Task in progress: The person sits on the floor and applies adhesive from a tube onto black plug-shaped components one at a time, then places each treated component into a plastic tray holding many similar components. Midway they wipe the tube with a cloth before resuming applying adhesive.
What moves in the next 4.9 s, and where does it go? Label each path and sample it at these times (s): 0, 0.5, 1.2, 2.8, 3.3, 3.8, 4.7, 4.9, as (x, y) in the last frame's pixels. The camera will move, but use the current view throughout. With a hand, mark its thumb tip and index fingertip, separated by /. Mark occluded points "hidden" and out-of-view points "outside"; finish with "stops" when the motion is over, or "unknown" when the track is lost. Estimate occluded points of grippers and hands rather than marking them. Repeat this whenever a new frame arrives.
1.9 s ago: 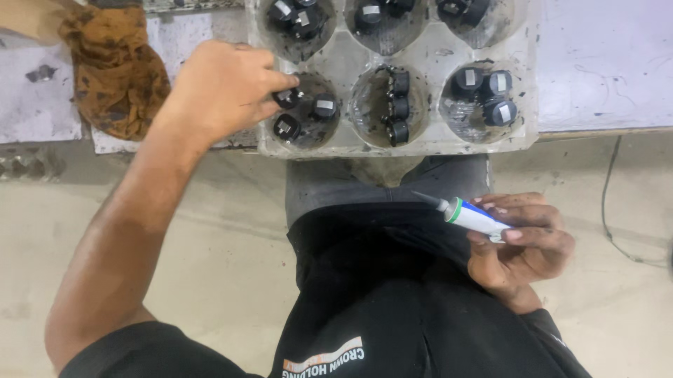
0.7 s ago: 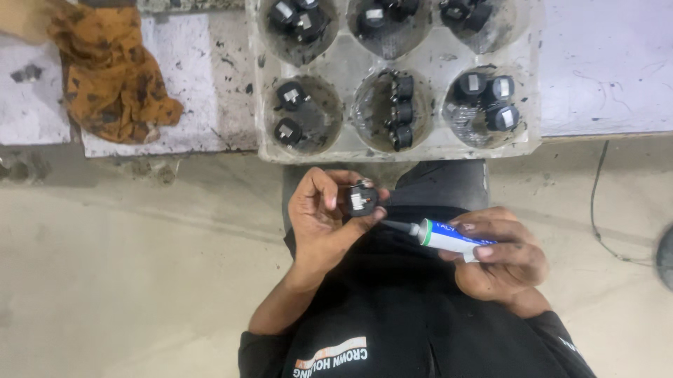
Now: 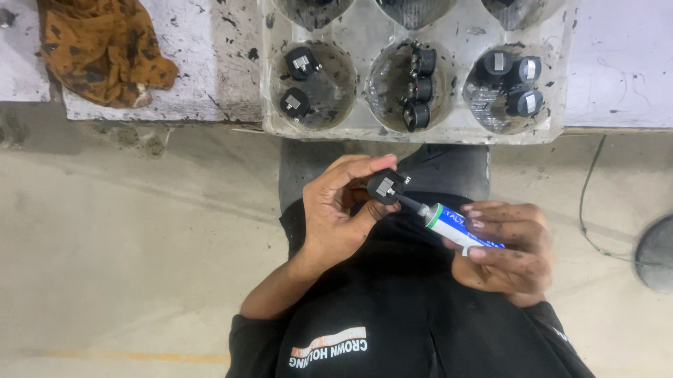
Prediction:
white and blue adhesive tube: (454, 226) (443, 220) (441, 211) (497, 214) (504, 218) (495, 219) (427, 210) (425, 210)
black round plug component: (386, 187) (381, 182) (392, 194) (334, 93) stops
left hand: (397, 202)/(392, 160) (388, 195)/(382, 154) (377, 205)/(388, 169) (342, 112)/(344, 64) unknown
right hand: (444, 237)/(475, 250) (431, 239)/(461, 244) (441, 214)/(471, 225) (494, 226)/(538, 234) (498, 226)/(544, 236) (495, 229)/(541, 235) (422, 227)/(452, 226) (420, 222)/(448, 227)

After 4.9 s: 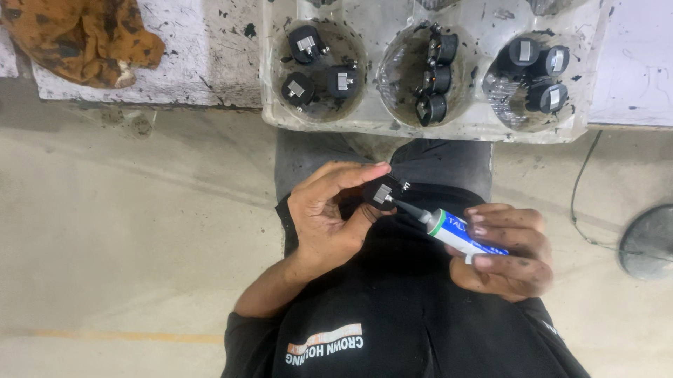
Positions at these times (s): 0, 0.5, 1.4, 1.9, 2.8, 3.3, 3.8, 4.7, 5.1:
white and blue adhesive tube: (454, 231) (455, 231) (466, 241) (463, 262) (542, 299) (567, 282) (559, 277) (511, 253) (476, 281)
black round plug component: (383, 192) (389, 189) (405, 212) (402, 237) (362, 62) outside outside outside outside
black round plug component: outside outside outside outside outside outside (342, 26) (328, 177) (367, 216)
left hand: (385, 198)/(384, 165) (393, 199)/(391, 163) (396, 227)/(407, 189) (389, 253)/(405, 215) unknown
right hand: (446, 243)/(483, 255) (441, 255)/(478, 256) (458, 246)/(497, 261) (456, 264)/(491, 286) (539, 307)/(592, 327) (558, 287)/(611, 307) (551, 283)/(599, 297) (501, 262)/(557, 271) (463, 300)/(520, 313)

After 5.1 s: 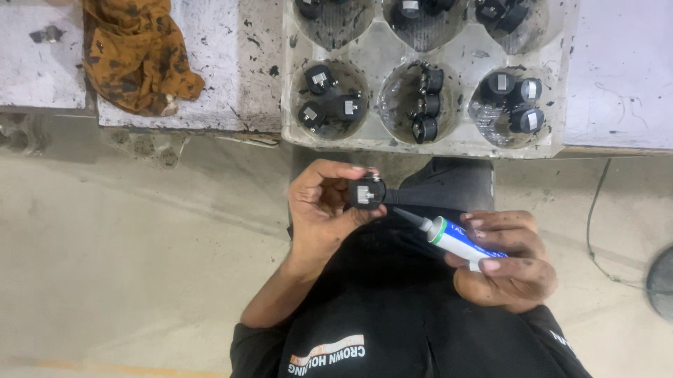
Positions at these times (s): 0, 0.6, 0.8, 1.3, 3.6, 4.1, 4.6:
white and blue adhesive tube: (455, 240) (452, 235) (450, 232) (445, 227) (541, 244) (550, 242) (533, 229)
black round plug component: (366, 193) (389, 195) (389, 193) (387, 188) (345, 27) stops
left hand: (376, 209)/(360, 172) (394, 207)/(393, 170) (394, 204)/(394, 166) (392, 201)/(387, 161) (348, 35)/outside unknown
right hand: (447, 261)/(490, 259) (441, 246)/(468, 257) (440, 252)/(466, 256) (436, 243)/(460, 250) (545, 252)/(589, 269) (546, 247)/(594, 265) (531, 236)/(573, 248)

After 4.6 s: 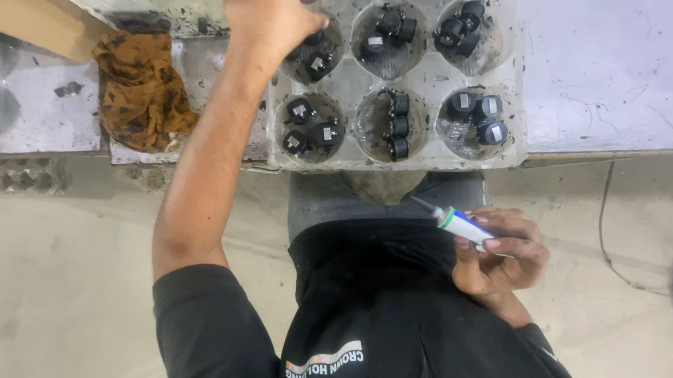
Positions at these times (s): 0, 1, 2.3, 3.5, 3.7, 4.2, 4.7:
white and blue adhesive tube: (466, 227) (427, 196) (397, 208) (405, 200) (406, 201) (460, 210) (465, 213)
black round plug component: (312, 35) (323, 177) (349, 186) (366, 195) (366, 195) (319, 73) (319, 60)
left hand: (329, 17)/(301, 5) (326, 181)/(297, 152) (344, 188)/(335, 153) (349, 196)/(358, 169) (346, 195)/(360, 172) (328, 92)/(312, 63) unknown
right hand: (465, 233)/(499, 241) (424, 199)/(459, 197) (393, 234)/(404, 227) (398, 217)/(420, 213) (400, 217)/(422, 214) (461, 210)/(489, 223) (460, 219)/(490, 226)

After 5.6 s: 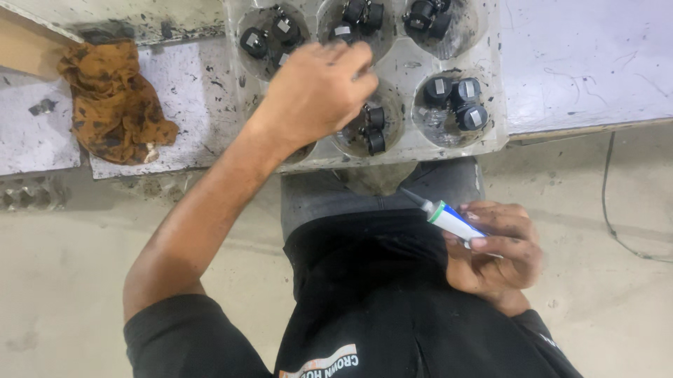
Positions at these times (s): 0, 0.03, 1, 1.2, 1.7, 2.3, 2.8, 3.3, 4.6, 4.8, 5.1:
white and blue adhesive tube: (454, 223) (459, 228) (379, 221) (372, 220) (370, 219) (374, 221) (372, 217) (376, 216) (460, 235) (470, 231) (469, 231)
black round plug component: (371, 89) (370, 84) (331, 207) (337, 206) (345, 205) (346, 204) (359, 207) (366, 217) (347, 118) stops
left hand: (359, 92)/(359, 86) (356, 94)/(358, 81) (315, 208)/(295, 175) (311, 204)/(293, 177) (318, 206)/(302, 171) (318, 206)/(302, 173) (324, 215)/(323, 182) (318, 221)/(328, 187) (326, 134)/(325, 112) (345, 132)/(351, 106) (378, 124)/(398, 108)
right hand: (453, 231)/(485, 240) (457, 233)/(491, 244) (376, 238)/(403, 230) (371, 245)/(392, 232) (365, 242)/(383, 234) (372, 238)/(386, 239) (370, 228)/(391, 225) (370, 241)/(394, 229) (461, 233)/(494, 250) (469, 229)/(503, 245) (463, 234)/(497, 245)

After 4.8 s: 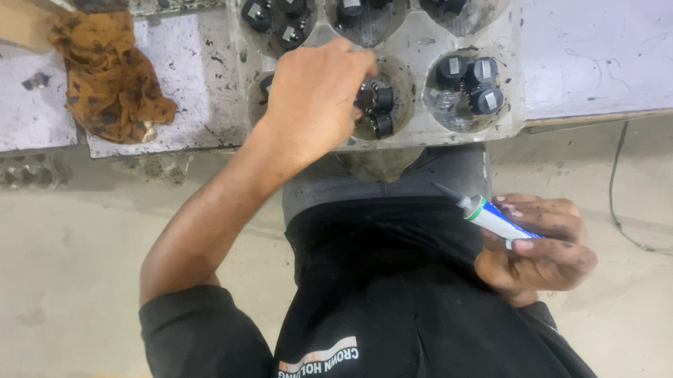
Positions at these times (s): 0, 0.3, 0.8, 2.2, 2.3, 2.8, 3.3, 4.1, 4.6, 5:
white and blue adhesive tube: (492, 219) (490, 220) (509, 210) (417, 211) (414, 210) (406, 208) (410, 203) (490, 212) (507, 201) (505, 195)
black round plug component: (384, 99) (386, 93) (391, 81) (362, 181) (361, 180) (355, 181) (363, 191) (380, 79) (403, 86) (401, 71)
left hand: (356, 108)/(364, 78) (392, 100)/(416, 81) (393, 96)/(407, 66) (356, 188)/(347, 151) (355, 188)/(345, 150) (353, 193)/(343, 152) (349, 199)/(359, 165) (365, 91)/(382, 65) (387, 66)/(404, 69) (411, 117)/(372, 118)
right hand: (491, 218)/(529, 236) (484, 222)/(522, 236) (511, 210)/(542, 226) (415, 216)/(431, 225) (414, 213)/(429, 223) (402, 215)/(425, 219) (402, 219)/(433, 217) (484, 212)/(525, 232) (498, 204)/(542, 220) (499, 203)/(543, 215)

